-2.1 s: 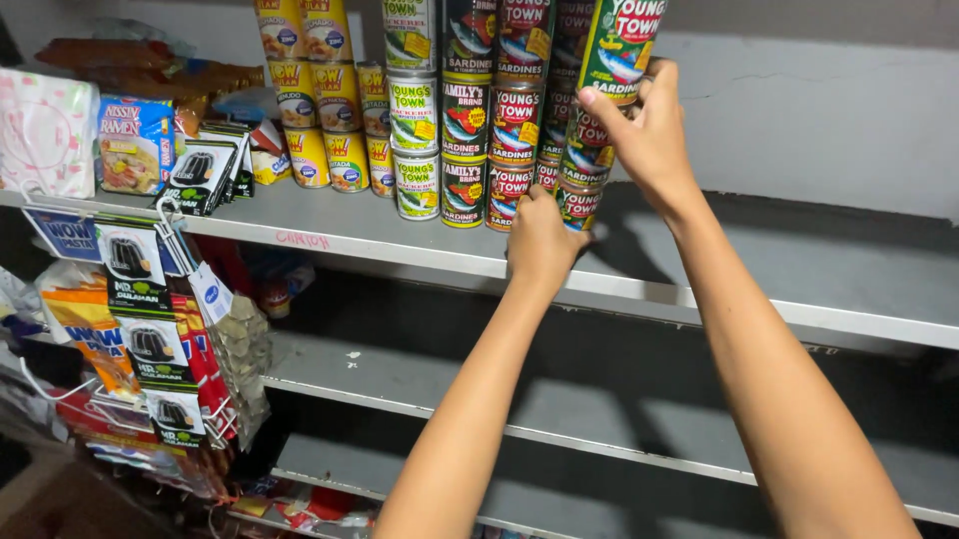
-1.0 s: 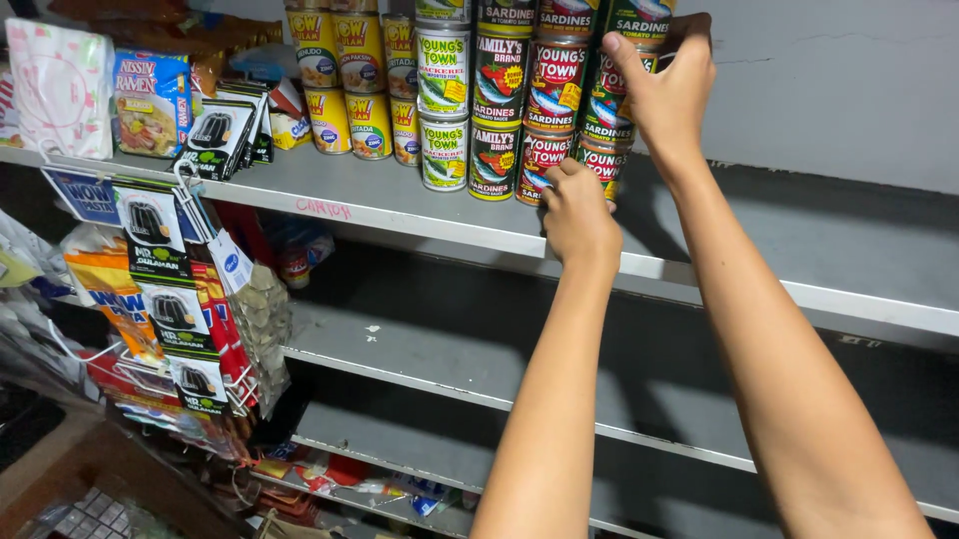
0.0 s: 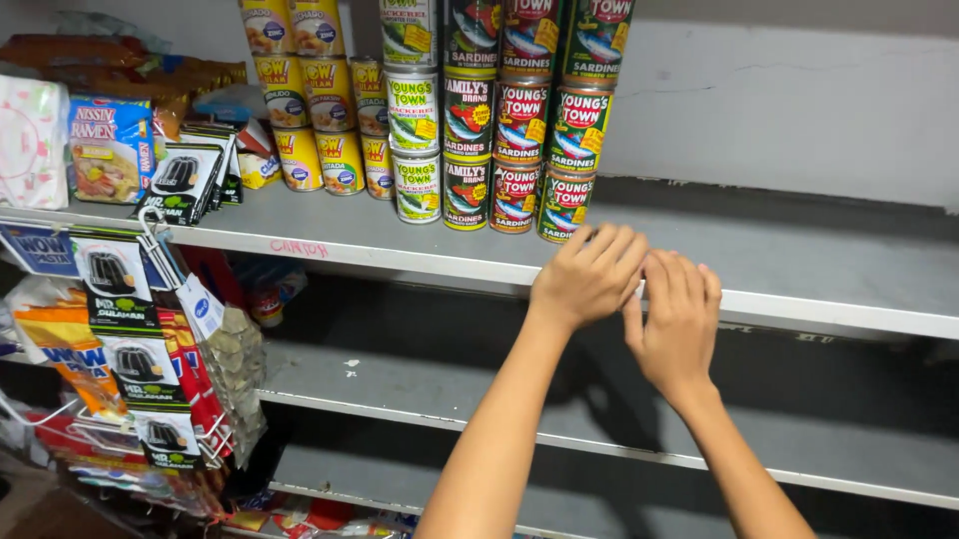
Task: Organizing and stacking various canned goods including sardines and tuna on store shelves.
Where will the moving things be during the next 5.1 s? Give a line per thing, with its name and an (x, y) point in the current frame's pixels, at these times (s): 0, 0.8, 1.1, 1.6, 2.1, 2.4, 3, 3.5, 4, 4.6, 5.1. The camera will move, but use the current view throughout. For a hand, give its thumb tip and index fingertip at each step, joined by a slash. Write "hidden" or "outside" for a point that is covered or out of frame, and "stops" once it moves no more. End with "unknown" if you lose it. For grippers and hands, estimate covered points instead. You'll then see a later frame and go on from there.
left hand: (634, 258)/(623, 239) (572, 358)/(588, 287) (611, 428)/(620, 376) outside unknown
right hand: (629, 293)/(643, 263) (624, 335)/(656, 269) (641, 460)/(653, 405) outside outside unknown

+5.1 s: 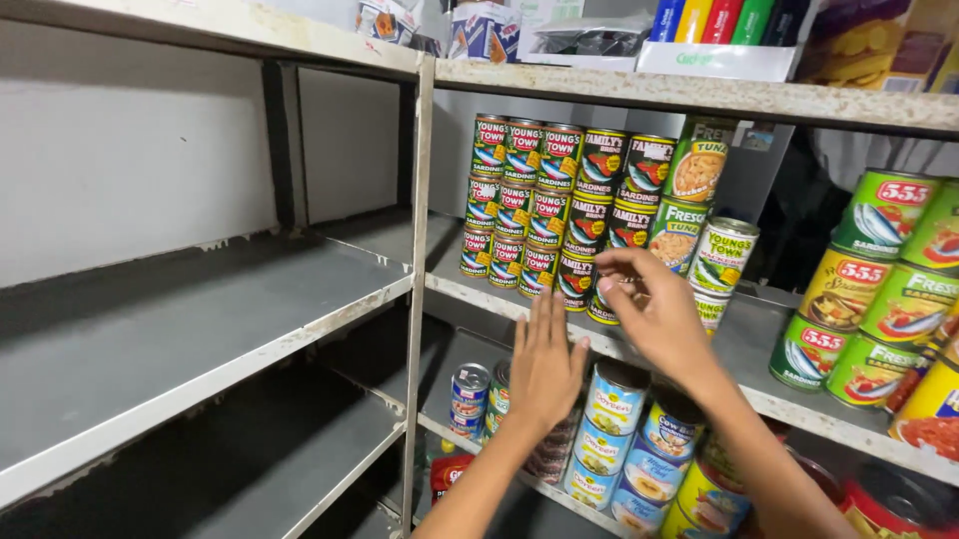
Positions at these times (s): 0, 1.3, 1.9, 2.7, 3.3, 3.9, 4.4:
green Young's Town sardine can: (490, 147) (475, 144) (442, 242) (436, 303) (436, 313) (440, 340) (419, 343)
green Young's Town sardine can: (523, 151) (523, 151) (523, 151) (517, 156) (504, 156) (450, 260) (442, 268)
left hand: (584, 341)/(555, 297) (507, 315)/(477, 286) (469, 250)/(424, 224) (461, 295)/(439, 285) (465, 296)/(441, 290) (474, 306)/(445, 291) (456, 313)/(422, 288)
right hand: (605, 283)/(603, 260) (476, 135)/(479, 116) (453, 222)/(458, 202) (511, 145)/(527, 121) (495, 156)/(511, 133) (449, 245)/(461, 226) (447, 240)/(464, 242)

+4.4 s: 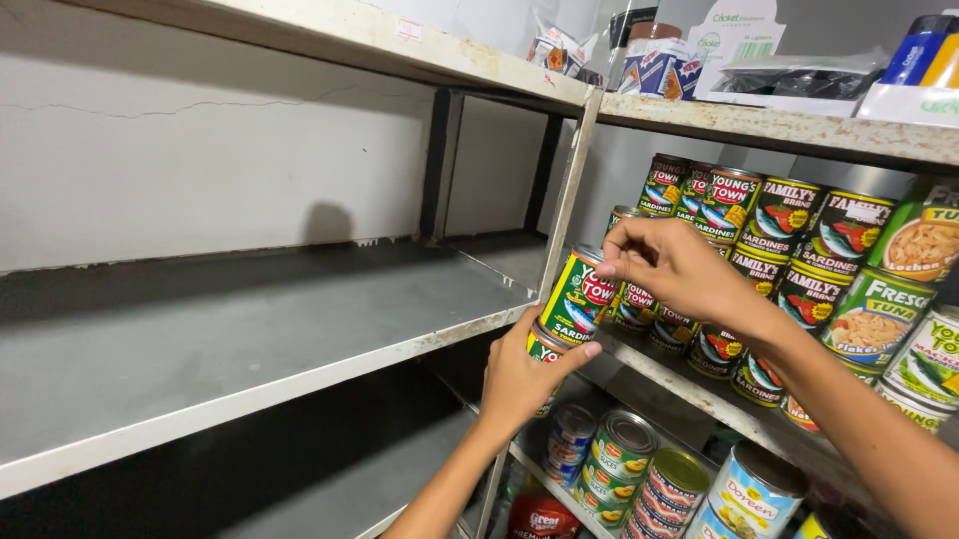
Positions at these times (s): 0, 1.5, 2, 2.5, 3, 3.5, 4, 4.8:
green Young's Town sardine can: (545, 368) (595, 426) (584, 407) (557, 425) (561, 442) (562, 452) (580, 479) outside
green Young's Town sardine can: (580, 296) (578, 324) (584, 309) (522, 337) (539, 350) (546, 361) (591, 381) (663, 510)
green Young's Town sardine can: (727, 205) (727, 205) (727, 205) (727, 205) (711, 193) (714, 190) (689, 231) outside
left hand: (594, 348)/(559, 314) (618, 305)/(589, 285) (611, 332)/(599, 311) (551, 341)/(543, 339) (569, 361)/(557, 355) (576, 374)/(565, 365) (618, 406)/(596, 388) outside/(678, 498)
right hand: (597, 270)/(615, 275) (562, 408)/(573, 369) (578, 381)/(587, 344) (582, 307)/(594, 326) (696, 199)/(732, 165) (715, 192)/(736, 161) (706, 233)/(735, 200) (705, 438)/(693, 308)

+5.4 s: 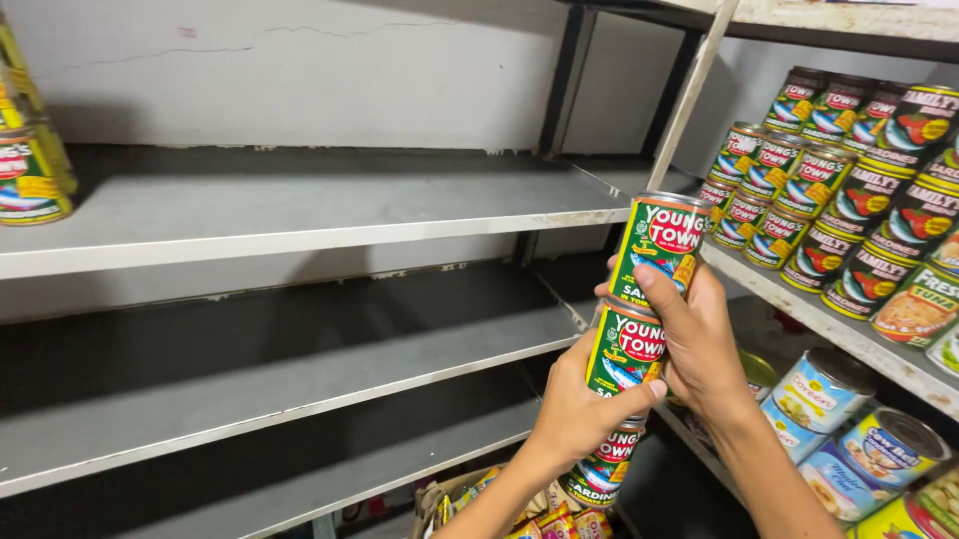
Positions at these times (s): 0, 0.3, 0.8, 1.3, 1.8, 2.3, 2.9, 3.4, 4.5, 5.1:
green Young's Town sardine can: (604, 461) (576, 465) (430, 481) outside (15, 358) (85, 255) (138, 176) (135, 178) (110, 162) (108, 164)
green Young's Town sardine can: (628, 356) (594, 351) (442, 374) (159, 428) (5, 242) (81, 131) (113, 100) (109, 95) (83, 88) (81, 88)
green Young's Town sardine can: (658, 252) (618, 244) (439, 266) (36, 301) outside (53, 13) outside outside outside outside
left hand: (658, 386)/(643, 347) (623, 380)/(607, 343) (475, 443)/(427, 350) (126, 491)/(145, 400) (10, 296)/outside (96, 159)/(27, 76) (125, 203)/(132, 176) (136, 206)/(136, 210) (135, 181)/(134, 182) (129, 182)/(131, 181)
right hand: (641, 266)/(633, 246) (603, 285)/(577, 279) (426, 311)/(427, 300) (90, 362)/(139, 323) outside (3, 95)/(41, 49) (52, 33)/(79, 25) (34, 25)/(64, 23) (4, 19)/(32, 1) outside/(22, 1)

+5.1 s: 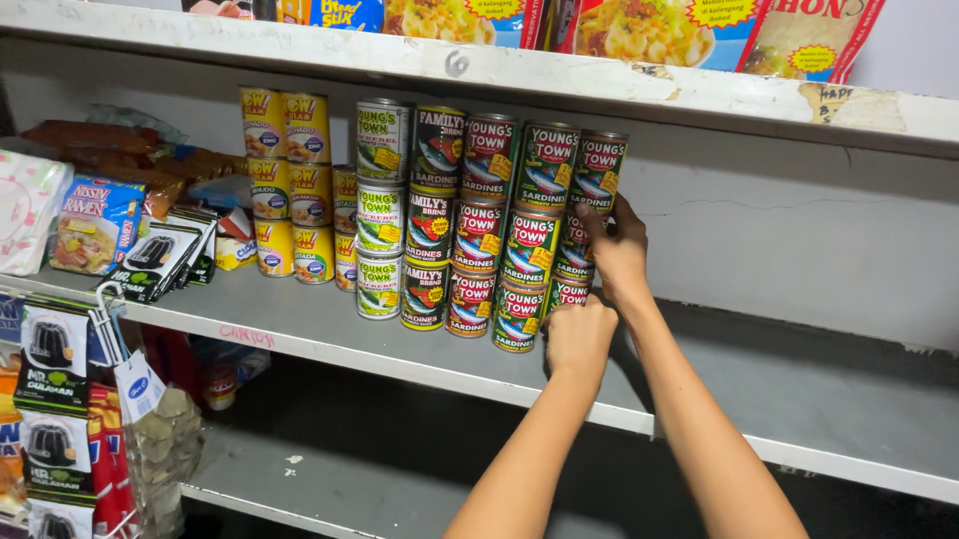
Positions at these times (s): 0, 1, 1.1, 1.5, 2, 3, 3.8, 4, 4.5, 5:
left hand: (586, 322)/(585, 320) (636, 379)/(620, 381) (643, 384)/(622, 386) (680, 431)/(646, 407) outside outside outside outside outside outside
right hand: (580, 208)/(589, 191) (633, 219)/(653, 196) (633, 230)/(652, 205) (776, 399)/(788, 377) outside outside outside outside outside outside

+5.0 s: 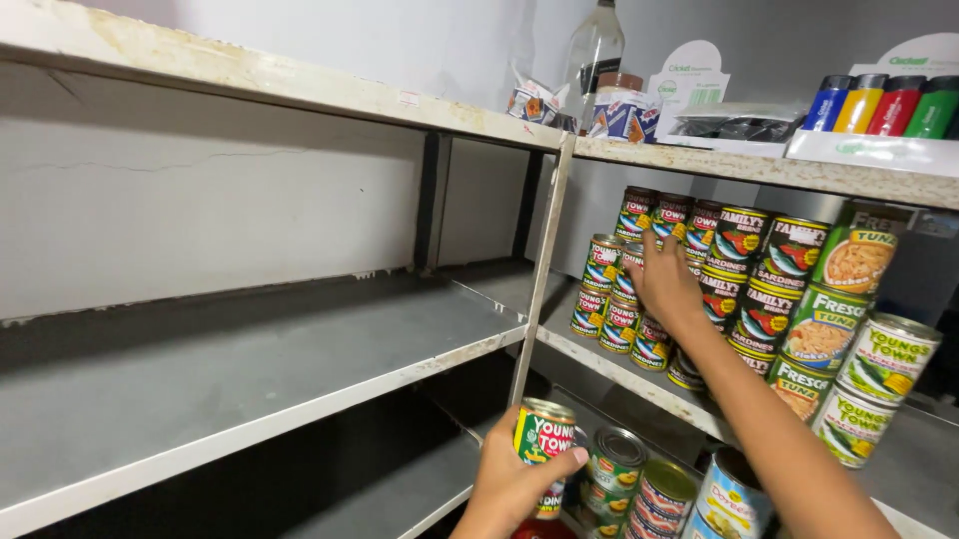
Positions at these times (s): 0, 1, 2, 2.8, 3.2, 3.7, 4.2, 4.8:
green Young's Town sardine can: (544, 454) (538, 466) (494, 501) outside outside outside outside outside
green Young's Town sardine can: (632, 271) (565, 372) (517, 419) (513, 447) (540, 489) outside outside outside
green Young's Town sardine can with white sticker: (602, 262) (602, 262) (610, 260) (602, 254) (576, 382) (586, 422) (566, 448) (451, 484)
left hand: (580, 452)/(558, 424) (581, 460)/(561, 420) (523, 472)/(515, 444) (519, 511)/(514, 482) outside/(542, 511) outside outside outside
right hand: (624, 263)/(647, 235) (569, 366)/(565, 325) (605, 263)/(624, 236) (597, 257)/(635, 231) (589, 369)/(592, 313) (597, 407)/(581, 358) (600, 466)/(542, 426) outside/(422, 536)

